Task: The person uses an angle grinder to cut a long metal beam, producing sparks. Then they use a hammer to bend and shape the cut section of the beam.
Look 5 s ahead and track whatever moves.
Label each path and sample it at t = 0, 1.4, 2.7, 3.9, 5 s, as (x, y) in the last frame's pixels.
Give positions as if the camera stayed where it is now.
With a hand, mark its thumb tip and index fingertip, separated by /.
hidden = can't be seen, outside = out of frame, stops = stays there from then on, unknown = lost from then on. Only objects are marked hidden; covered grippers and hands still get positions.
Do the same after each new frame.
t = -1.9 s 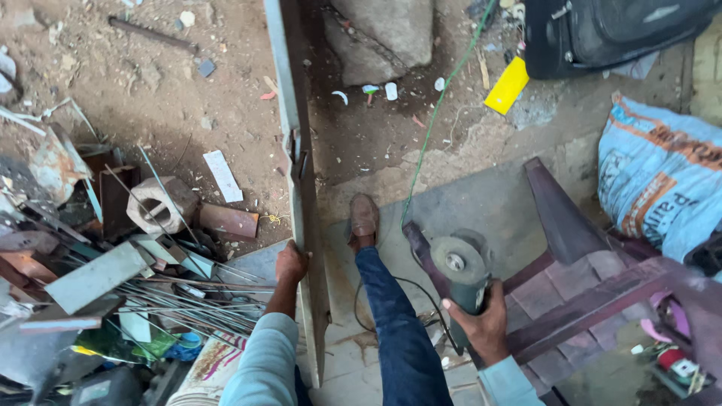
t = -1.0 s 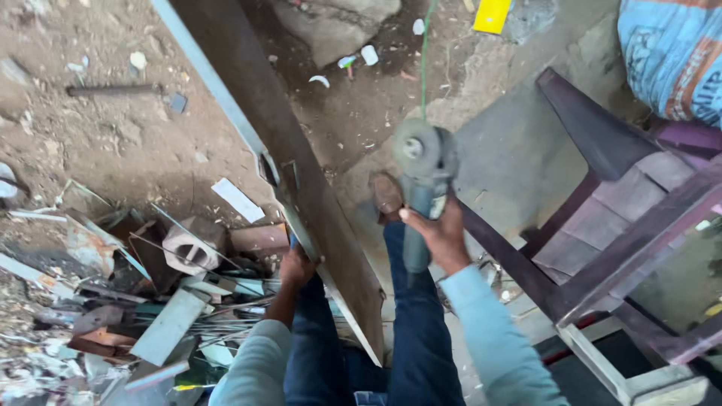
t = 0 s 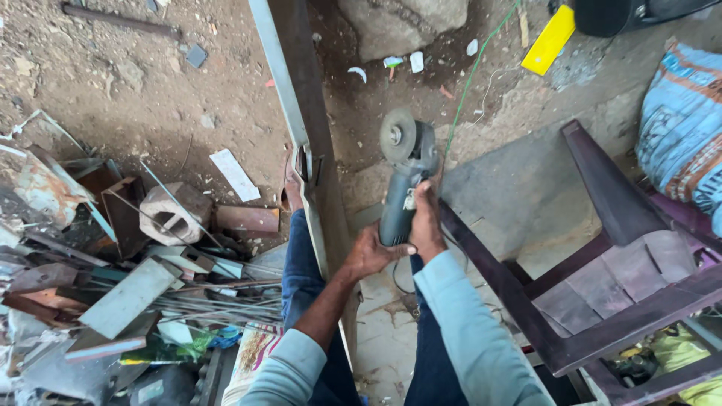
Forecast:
long grey metal panel: (314, 164) hidden (318, 142) (319, 129) (317, 131)
angle grinder: (406, 171) (351, 178) stops
right hand: (429, 180)/(404, 180) (342, 193)/(352, 177) (342, 193)/(352, 173) (340, 197)/(345, 185) (341, 196)/(344, 182)

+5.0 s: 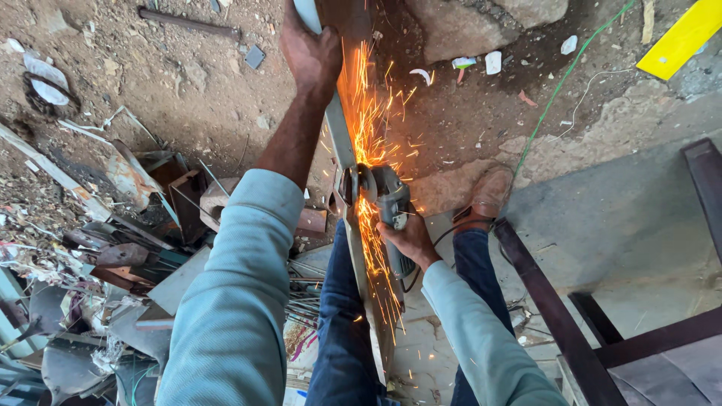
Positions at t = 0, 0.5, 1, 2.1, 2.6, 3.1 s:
left hand: (323, 32)/outside (328, 31)/outside (330, 25)/(307, 3) (329, 27)/(314, 16) (331, 27)/(316, 22) (333, 26)/(319, 21)

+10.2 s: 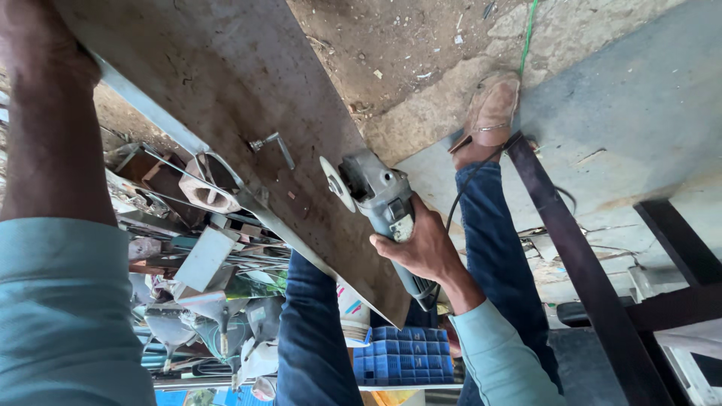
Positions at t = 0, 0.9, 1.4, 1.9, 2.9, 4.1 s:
long grey metal panel: (259, 147) hidden hidden (220, 128) (212, 125) (220, 125)
angle grinder: (384, 211) (311, 181) (291, 183) (295, 176) (293, 174) (297, 179)
right hand: (374, 239)/(390, 199) (301, 205)/(312, 174) (281, 206)/(290, 176) (284, 205)/(294, 183) stops

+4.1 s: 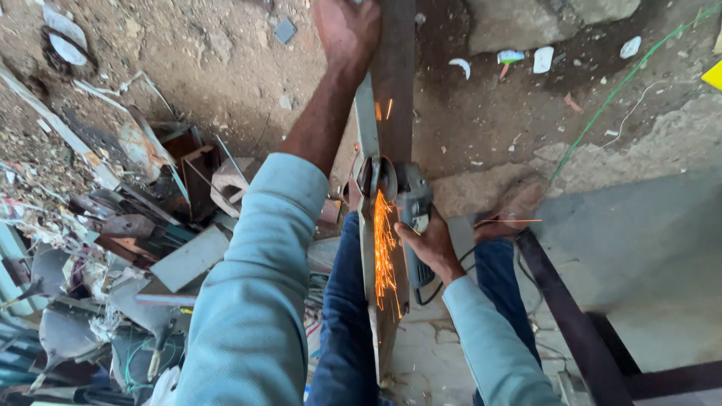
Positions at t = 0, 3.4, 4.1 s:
long grey metal panel: (381, 149) (364, 175) (356, 178)
angle grinder: (413, 209) (545, 253) (596, 245)
left hand: outside/(353, 2) outside (332, 20)/outside
right hand: (398, 227)/(406, 211) (590, 276)/(525, 255) (579, 258)/(556, 235)

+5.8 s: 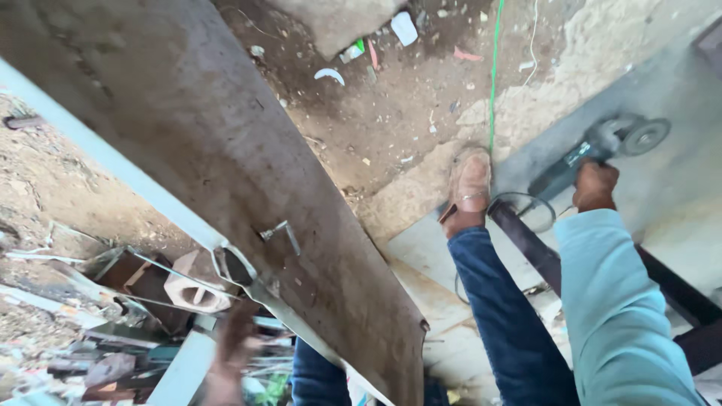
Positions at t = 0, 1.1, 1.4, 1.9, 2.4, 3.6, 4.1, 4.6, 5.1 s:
long grey metal panel: (265, 231) (203, 301) outside hidden outside outside outside outside outside
angle grinder: (596, 150) outside outside outside hidden hidden hidden hidden hidden
left hand: (254, 329)/(243, 288) outside outside unknown
right hand: (586, 157)/(593, 158) outside outside/(289, 399) outside (184, 157)/(173, 97) outside outside unknown

